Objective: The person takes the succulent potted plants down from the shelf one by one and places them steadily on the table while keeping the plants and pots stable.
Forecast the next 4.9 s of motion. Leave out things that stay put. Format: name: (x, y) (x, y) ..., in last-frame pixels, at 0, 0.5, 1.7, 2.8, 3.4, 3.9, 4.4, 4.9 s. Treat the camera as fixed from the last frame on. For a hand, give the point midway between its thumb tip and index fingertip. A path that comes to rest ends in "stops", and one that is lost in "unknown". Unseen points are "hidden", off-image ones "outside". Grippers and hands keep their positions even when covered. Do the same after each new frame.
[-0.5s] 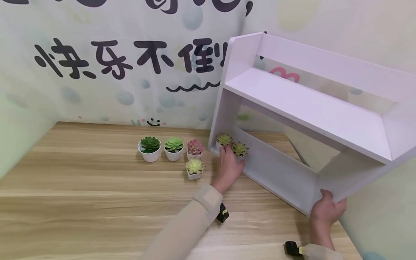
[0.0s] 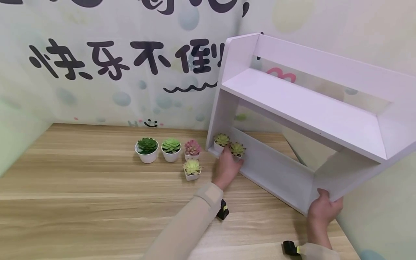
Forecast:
yellow-green succulent in square white pot: (237, 151) (238, 153) (233, 153) (170, 164) (165, 170) (169, 172) stops
left hand: (235, 151) (235, 152) (231, 153) (171, 163) (165, 170) (169, 173) (175, 162) (209, 154)

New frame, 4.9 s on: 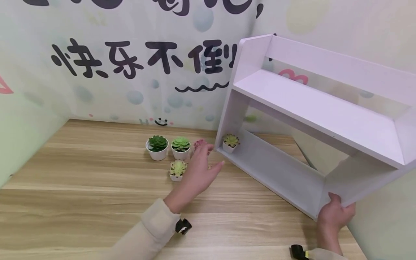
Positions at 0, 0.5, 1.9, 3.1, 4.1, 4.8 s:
yellow-green succulent in square white pot: (230, 142) (230, 142) (231, 142) (239, 138) (183, 147) (157, 162)
left hand: (219, 153) (234, 147) (228, 144) (237, 139) (181, 148) (154, 162)

